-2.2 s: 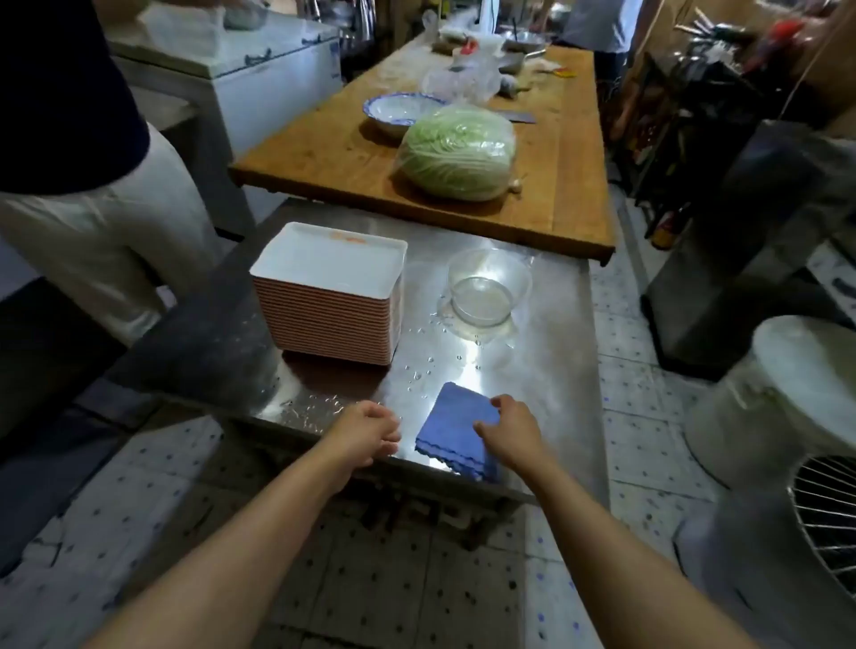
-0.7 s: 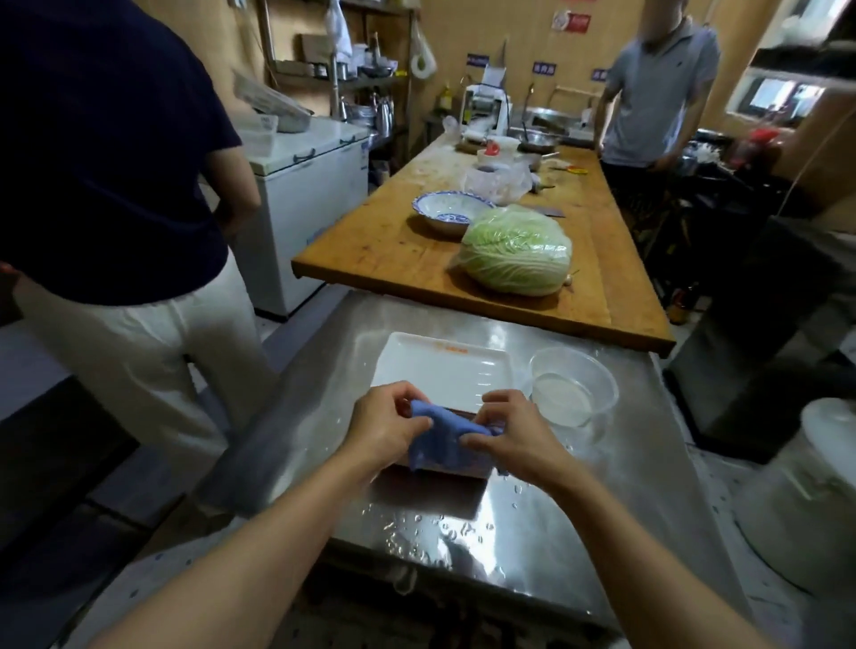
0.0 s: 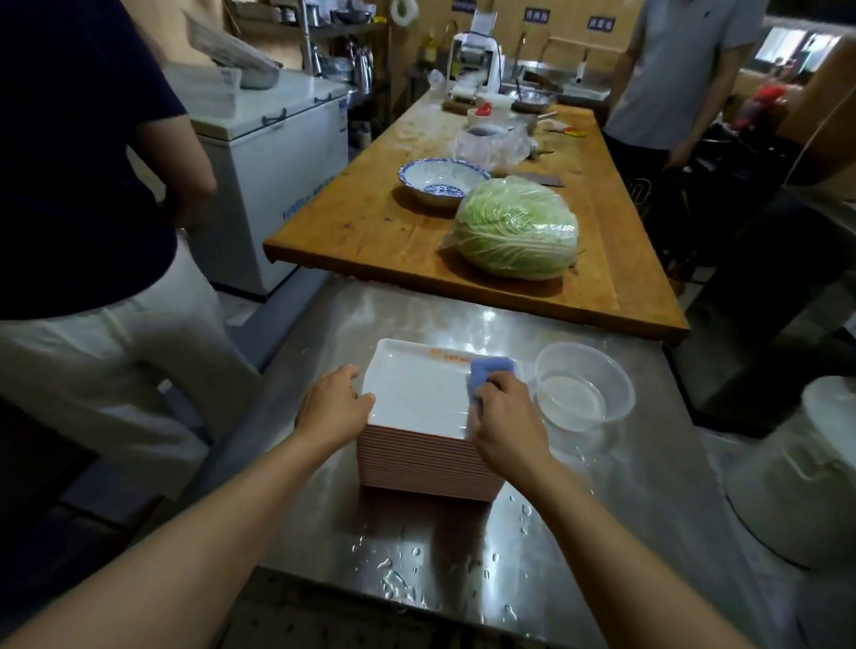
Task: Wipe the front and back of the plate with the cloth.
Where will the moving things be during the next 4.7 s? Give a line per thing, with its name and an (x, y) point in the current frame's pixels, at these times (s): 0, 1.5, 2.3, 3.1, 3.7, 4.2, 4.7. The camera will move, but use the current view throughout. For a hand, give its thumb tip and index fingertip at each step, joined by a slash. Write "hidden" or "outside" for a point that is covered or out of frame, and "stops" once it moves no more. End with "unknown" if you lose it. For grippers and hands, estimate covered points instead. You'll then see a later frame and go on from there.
blue cloth: (488, 375) (488, 414) (385, 400) (545, 416) (582, 385) (412, 338) (443, 403)
red and white rectangular plate: (435, 389) (435, 389) (435, 389) (435, 389) (459, 372) (387, 429) (388, 446)
left hand: (368, 395)/(356, 367) (368, 401)/(374, 378) (367, 393)/(372, 374) (452, 449)/(447, 428) (467, 359)/(456, 356) (350, 363)/(363, 386) (321, 389)/(332, 416)
right hand: (478, 398)/(481, 388) (497, 442)/(487, 427) (401, 419)/(377, 399) (563, 417)/(546, 425) (583, 383)/(586, 382) (391, 348)/(415, 298) (463, 348)/(481, 307)

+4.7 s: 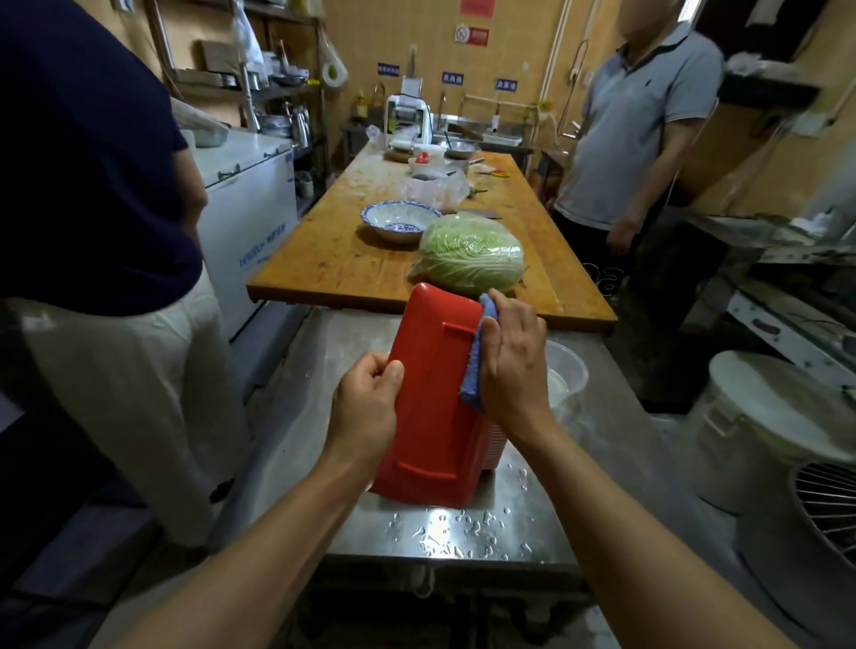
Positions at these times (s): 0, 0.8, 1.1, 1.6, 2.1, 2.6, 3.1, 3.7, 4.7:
blue cloth: (477, 355) (563, 386) (579, 390) (574, 373) (500, 404) (422, 380) (465, 387) (437, 402) (426, 409)
red and white rectangular plate: (439, 396) (495, 356) (495, 386) (491, 374) (484, 367) (444, 377) (381, 379) (318, 393) (292, 458)
left hand: (393, 358)/(405, 373) (462, 343)/(460, 341) (475, 352)/(456, 323) (477, 362)/(457, 325) (455, 358)/(447, 350) (398, 358)/(402, 360) (333, 365)/(331, 369) (276, 375)/(269, 375) (283, 528)/(298, 495)
right hand: (489, 314)/(489, 293) (535, 355)/(562, 332) (542, 375)/(553, 337) (561, 347)/(553, 304) (500, 438)/(504, 355) (429, 376)/(414, 335) (462, 394)/(468, 355) (439, 398)/(433, 390) (432, 401)/(426, 387)

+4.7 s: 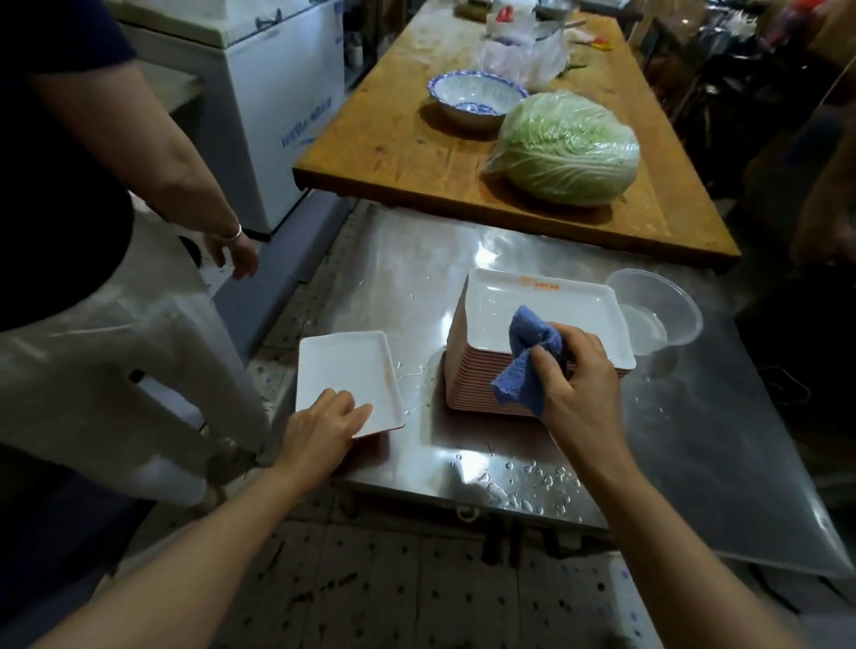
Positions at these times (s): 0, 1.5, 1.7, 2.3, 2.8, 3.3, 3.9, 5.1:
blue cloth: (527, 357) (487, 288) (541, 292) (586, 338) (486, 316) (586, 317) (618, 350) (781, 268)
red and white rectangular plate: (548, 318) (548, 318) (548, 318) (548, 318) (548, 318) (548, 318) (548, 318) (650, 278)
left hand: (337, 457)/(355, 425) (462, 338)/(460, 308) (460, 340)/(460, 311) (461, 339)/(461, 311) (467, 332)/(466, 309) (462, 334)/(463, 308) (474, 325)/(463, 299) (639, 254)/(625, 262)
right hand: (535, 348)/(531, 329) (482, 304)/(483, 280) (538, 303)/(543, 287) (592, 351)/(580, 344) (480, 348)/(483, 312) (590, 327)/(588, 306) (641, 361)/(629, 355) (770, 286)/(803, 254)

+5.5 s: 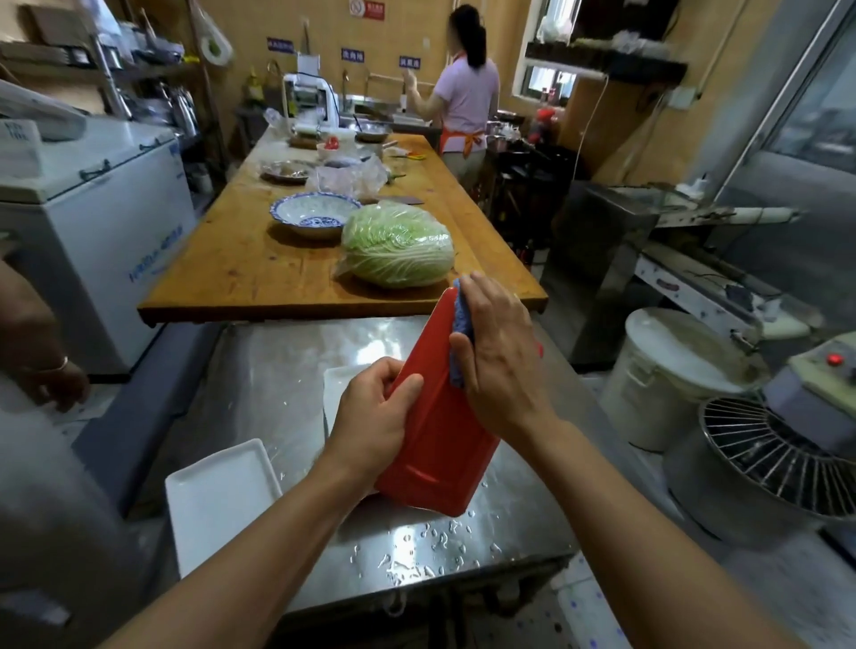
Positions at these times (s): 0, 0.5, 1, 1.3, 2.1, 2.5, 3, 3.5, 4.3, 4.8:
blue cloth: (460, 331) (525, 354) (551, 422) (581, 418) (562, 399) (560, 407) (443, 405) (460, 412) (385, 414) (384, 418)
red and white rectangular plate: (445, 408) (483, 407) (504, 378) (505, 393) (495, 414) (478, 394) (457, 382) (371, 417) (221, 502) (228, 519)
left hand: (418, 372)/(422, 382) (444, 385)/(454, 396) (464, 367)/(475, 376) (471, 342)/(440, 319) (475, 398)/(464, 373) (459, 387)/(450, 384) (421, 364)/(416, 375) (335, 412)/(321, 405) (228, 556)/(243, 527) (273, 614)/(256, 571)
right hand: (450, 324)/(467, 275) (515, 346)/(549, 307) (535, 401)/(554, 372) (551, 416)/(561, 376) (555, 384)/(553, 336) (559, 438)/(556, 374) (445, 441)/(431, 375) (463, 402)/(455, 373) (390, 405)/(379, 396) (391, 409)/(380, 399)

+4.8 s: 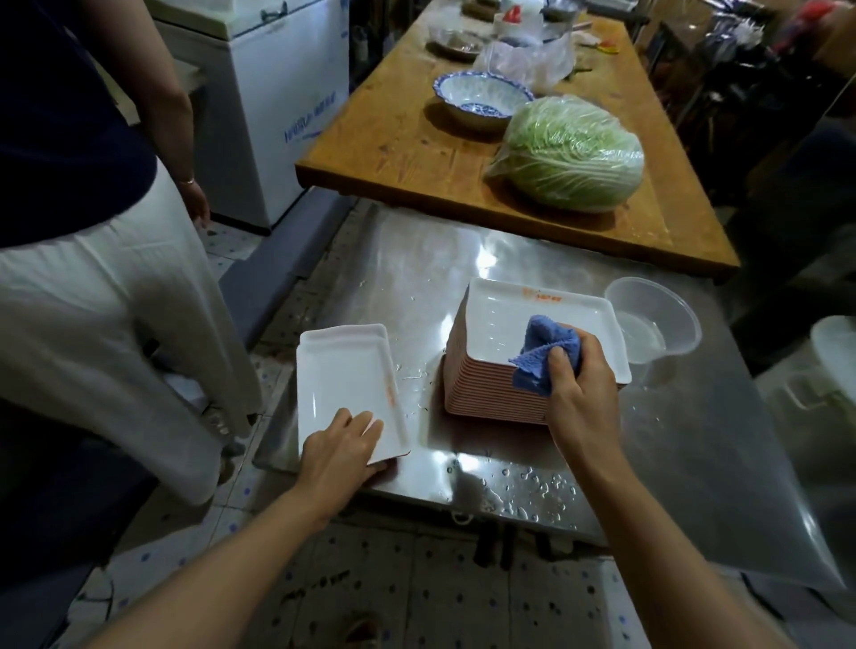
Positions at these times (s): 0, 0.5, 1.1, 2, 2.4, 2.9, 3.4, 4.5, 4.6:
blue cloth: (543, 353) (571, 347) (626, 336) (532, 299) (485, 317) (547, 347) (504, 312) (641, 372) (658, 363)
left hand: (372, 490)/(366, 447) (412, 418)/(386, 405) (467, 323)/(463, 321) (464, 325)/(458, 318) (471, 321)/(463, 319) (473, 327)/(461, 315) (472, 332)/(463, 315) (501, 326)/(481, 296) (551, 349)/(534, 325)
right hand: (554, 346)/(545, 330) (580, 338)/(572, 320) (638, 328)/(630, 313) (531, 314)/(527, 296) (494, 327)/(474, 322) (565, 375)/(536, 356) (509, 340)/(494, 315) (661, 377)/(642, 368) (679, 366)/(659, 355)

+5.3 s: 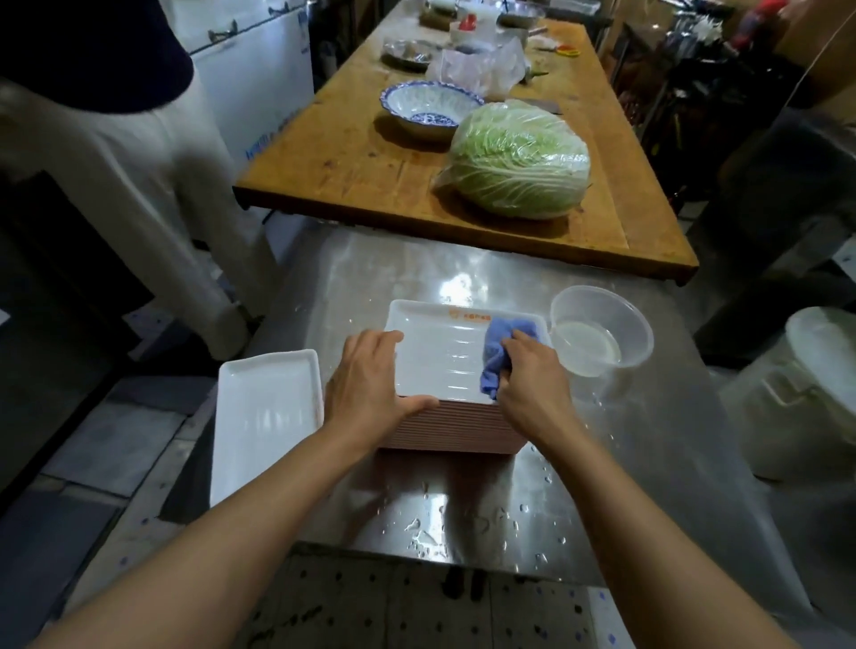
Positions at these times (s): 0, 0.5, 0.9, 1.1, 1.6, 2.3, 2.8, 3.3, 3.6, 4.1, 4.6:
blue cloth: (503, 351) (450, 384) (559, 399) (596, 397) (649, 378) (542, 267) (629, 297) (666, 393) (710, 416) (662, 369) (647, 396)
red and white rectangular plate: (464, 355) (464, 355) (464, 355) (464, 355) (495, 335) (509, 371) (546, 343) (577, 309) (582, 359) (552, 368) (510, 323)
left hand: (437, 396)/(399, 330) (436, 395)/(389, 324) (441, 407)/(421, 360) (450, 413)/(458, 403) (496, 326)/(485, 324) (459, 322)/(481, 337) (485, 315)/(505, 329) (531, 303)/(547, 301) (575, 295)/(529, 268) (556, 359)/(550, 304) (484, 312)/(481, 294)
right hand: (507, 372)/(500, 364) (469, 400)/(449, 402) (573, 392)/(562, 394) (611, 406)/(593, 399) (671, 396)/(652, 359) (550, 268)/(575, 177) (636, 294)/(717, 226) (640, 390)/(673, 348) (691, 423)/(685, 345) (654, 378)/(663, 303) (640, 419)/(667, 334)

